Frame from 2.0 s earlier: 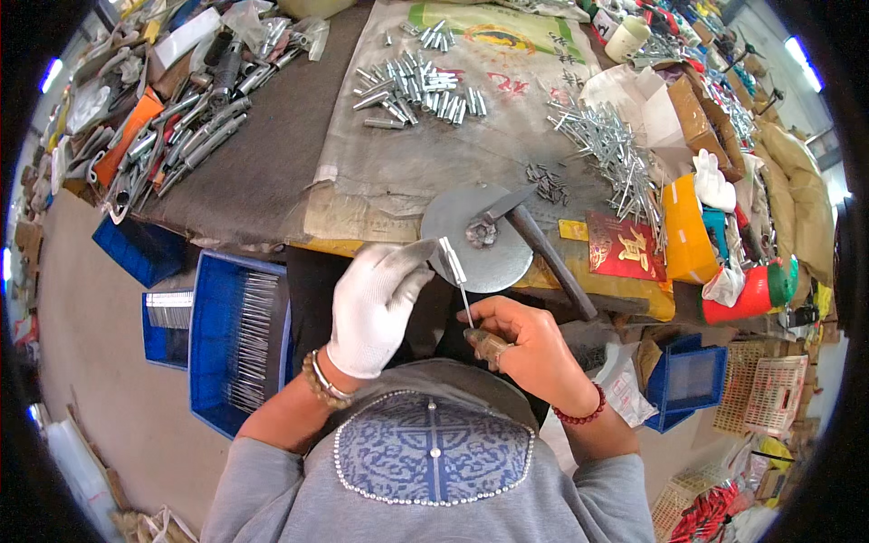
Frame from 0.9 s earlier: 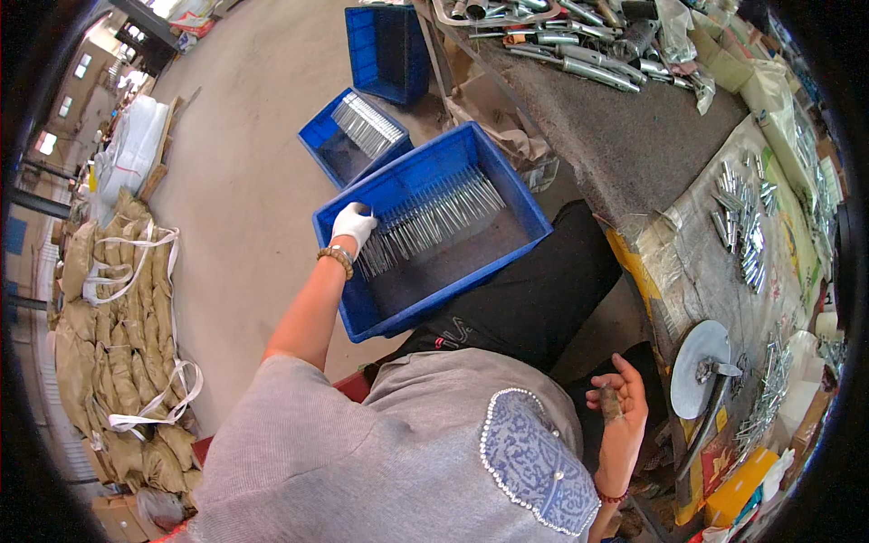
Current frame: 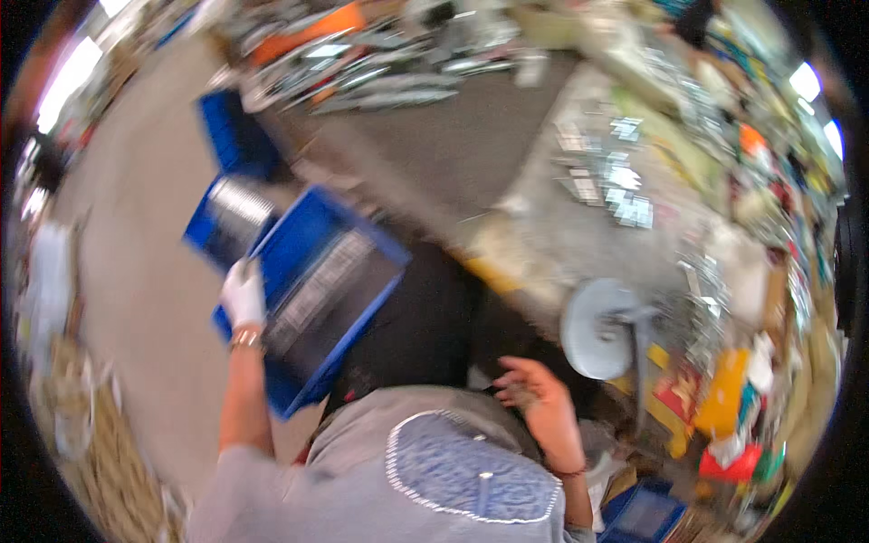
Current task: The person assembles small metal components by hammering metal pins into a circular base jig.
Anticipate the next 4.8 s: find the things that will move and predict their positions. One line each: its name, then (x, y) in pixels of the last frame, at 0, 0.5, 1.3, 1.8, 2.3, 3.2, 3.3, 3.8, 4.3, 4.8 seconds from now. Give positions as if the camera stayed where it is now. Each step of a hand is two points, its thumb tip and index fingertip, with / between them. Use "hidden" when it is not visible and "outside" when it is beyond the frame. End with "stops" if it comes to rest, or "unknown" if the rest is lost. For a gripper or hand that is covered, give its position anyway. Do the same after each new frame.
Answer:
short silver metal sleeve: hidden (577, 163) (589, 239) (558, 303) (568, 317) (568, 327) (567, 327) (564, 332) (567, 333) (572, 336)
thin silver metal rod: hidden hidden hidden (679, 347) (597, 353) (593, 346) (593, 344) (594, 354) (597, 356) (603, 356)
left hand: (253, 258)/(252, 259) (552, 194)/(557, 181) (583, 254)/(602, 219) (550, 309)/(557, 297) (558, 323)/(564, 305) (556, 329)/(569, 318) (557, 330)/(569, 318) (555, 336)/(564, 327) (556, 334)/(565, 324) (563, 340)/(573, 329)
right hand: (508, 391)/(503, 360) (533, 412)/(533, 374) (705, 320)/(716, 316) (673, 352)/(685, 345) (600, 374)/(608, 355) (604, 368)/(603, 354) (603, 367)/(603, 353) (651, 359)/(661, 344) (655, 344)/(665, 333) (666, 350)/(670, 332)

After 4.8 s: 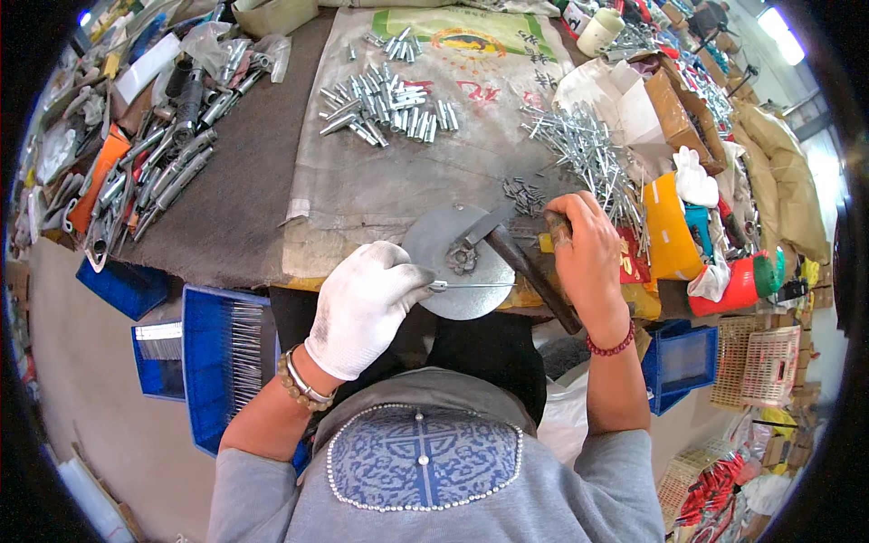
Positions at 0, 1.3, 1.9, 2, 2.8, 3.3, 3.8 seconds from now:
dark hammer: (523, 265) (523, 265) (522, 257) (526, 258) (497, 265) (501, 272) (501, 272)
short silver metal sleeve: (430, 286) (427, 270) (430, 283) (431, 282) (428, 287) (424, 288) (339, 275)
thin silver metal rod: (478, 285) (443, 278) (476, 290) (477, 290) (472, 292) (442, 331) (370, 334)
left hand: (425, 295)/(426, 280) (411, 291)/(425, 275) (424, 293)/(428, 274) (423, 292)/(427, 275) (415, 295)/(422, 276) (404, 312)/(402, 269) (350, 307)/(318, 265)
right hand: (562, 230)/(552, 210) (467, 289)/(451, 276) (537, 286)/(529, 236) (540, 291)/(533, 240) (524, 292)/(502, 262) (452, 365)/(440, 348) (476, 329)/(478, 293)

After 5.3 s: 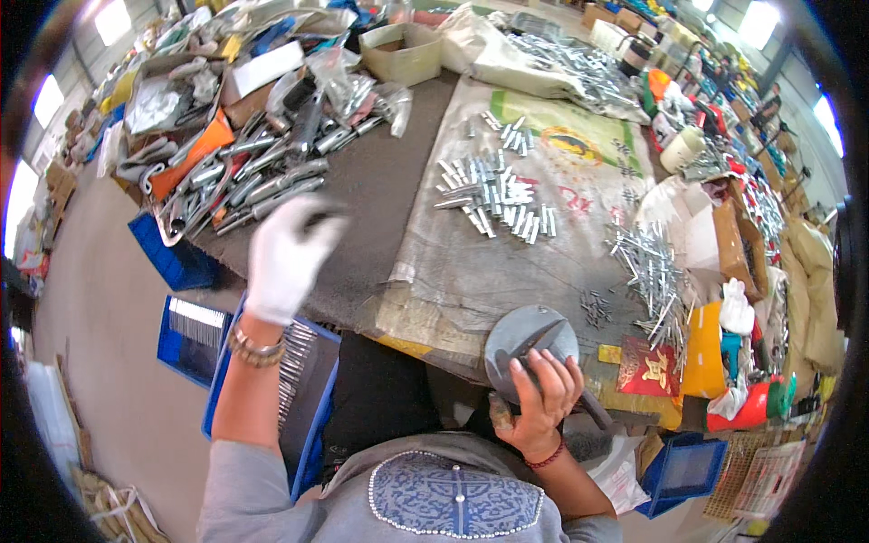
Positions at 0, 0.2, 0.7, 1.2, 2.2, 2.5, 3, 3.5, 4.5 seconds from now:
short silver metal sleeve: hidden (446, 188) (435, 217) (451, 275) (492, 365) (489, 367) (491, 370) (490, 370) (498, 368)
short silver metal sleeve: hidden hidden (446, 233) (453, 262) stops
left hand: (334, 225)/(335, 209) (439, 206)/(435, 179) (429, 235)/(434, 216) (438, 280)/(437, 269) (482, 370)/(482, 357) (480, 375)/(485, 360) (479, 377)/(483, 364) (481, 377)/(484, 365) (482, 374)/(491, 367)
right hand: (490, 397)/(508, 363) (485, 393)/(501, 359) (483, 399)/(495, 364) (648, 310)/(671, 289) (539, 394)/(539, 383) (533, 392)/(532, 382) (530, 390)/(528, 381) (614, 321)/(615, 304) (520, 375)/(517, 335)

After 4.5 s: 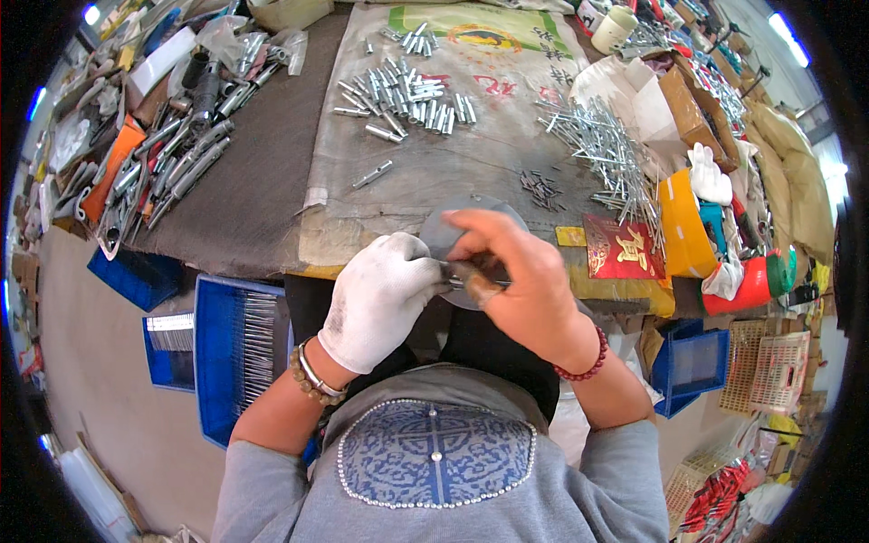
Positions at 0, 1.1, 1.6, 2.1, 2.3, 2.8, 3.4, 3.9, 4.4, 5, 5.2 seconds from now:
dark hammer: (492, 263) (492, 263) (491, 248) (528, 258) (505, 277) (495, 279) (517, 261) stops
short silver metal sleeve: (447, 277) hidden (431, 280) (448, 275) (445, 278) (443, 279) (442, 280) (432, 281) (259, 292) (259, 298) hidden
thin silver metal rod: (462, 282) hidden (467, 283) (494, 278) (484, 283) (475, 285) (471, 308) (446, 327) (297, 315) (280, 301) hidden
left hand: (432, 287)/(437, 276) (413, 290)/(417, 267) (428, 290)/(420, 279) (435, 285)/(435, 271) (433, 288)/(434, 272) (432, 286)/(433, 270) (427, 284)/(430, 259) (422, 308)/(406, 260) (267, 302)/(246, 287) (255, 296)/(244, 301) (235, 292)/(230, 298)
right hand: (469, 278)/(449, 229) (435, 291)/(416, 253) (498, 276)/(491, 240) (543, 289)/(531, 241) (523, 305)/(504, 269) (514, 305)/(490, 273) (492, 333)/(494, 314) (453, 365)/(443, 341) (483, 289)/(516, 237) (483, 306)/(517, 250) (482, 307)/(521, 246)

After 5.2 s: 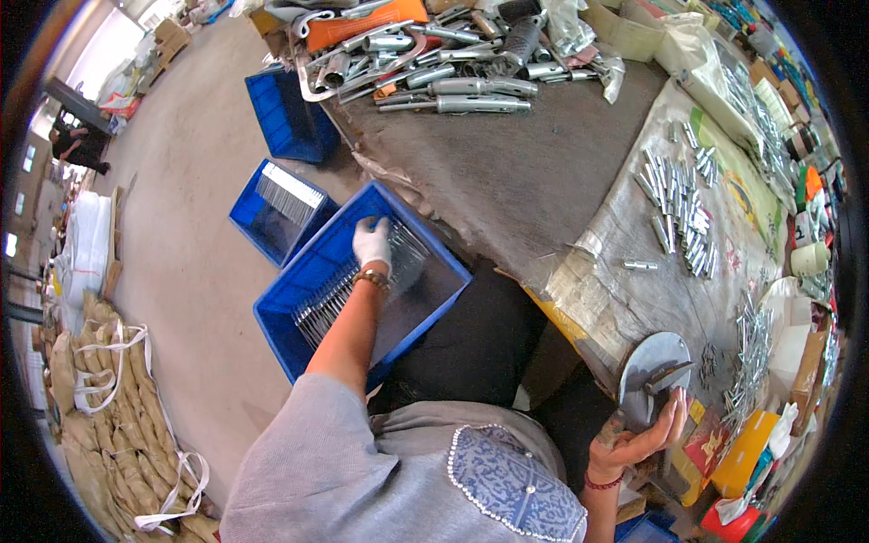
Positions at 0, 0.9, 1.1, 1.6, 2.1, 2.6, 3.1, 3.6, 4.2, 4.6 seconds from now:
short silver metal sleeve: (639, 265) (642, 269) (654, 343) (627, 389) (632, 387) (625, 389) (626, 392) (623, 390) (624, 391) hidden
thin silver metal rod: hidden hidden hidden (692, 401) (633, 404) (631, 400) (631, 402) (631, 408) (620, 396) hidden
left hand: (389, 216)/(378, 215) (620, 266)/(619, 253) (631, 335)/(633, 323) (603, 385)/(605, 375) (613, 380)/(621, 371) (602, 381)/(613, 370) (600, 383)/(614, 375) (602, 386)/(612, 376) (601, 384)/(619, 379) (600, 373)/(608, 368)
right hand: (618, 421)/(675, 401) (710, 414)/(721, 406) (717, 405)/(717, 404) (679, 409)/(706, 399) (633, 431)/(641, 420) (632, 425)/(641, 416) (637, 422)/(641, 411) (699, 395)/(707, 377) (634, 406)/(662, 374) (628, 400)/(656, 364)

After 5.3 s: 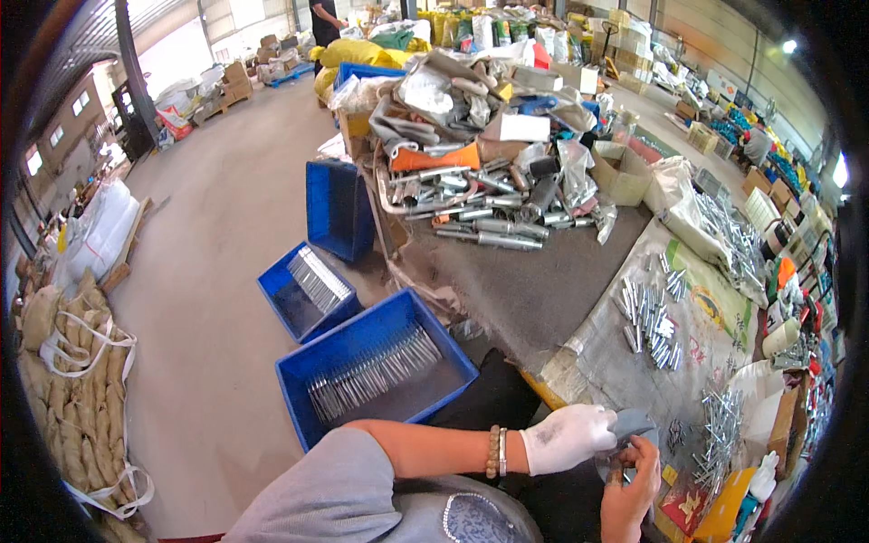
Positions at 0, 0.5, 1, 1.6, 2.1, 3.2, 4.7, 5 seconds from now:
dark hammer: (623, 470) (623, 470) (623, 470) (623, 470) (623, 470) (623, 470) (626, 454) (635, 453)
left hand: (596, 452)/(600, 446) (589, 455)/(598, 453) (573, 444)/(585, 436) (574, 442)/(586, 436) (570, 446)/(582, 437) (584, 449)/(593, 441) stops
right hand: (619, 471)/(633, 442) (609, 474)/(620, 451) (597, 456)/(618, 430) (594, 458)/(613, 436) (589, 461)/(606, 440) (598, 468)/(627, 429) (628, 492)/(645, 452) (626, 483)/(641, 453)

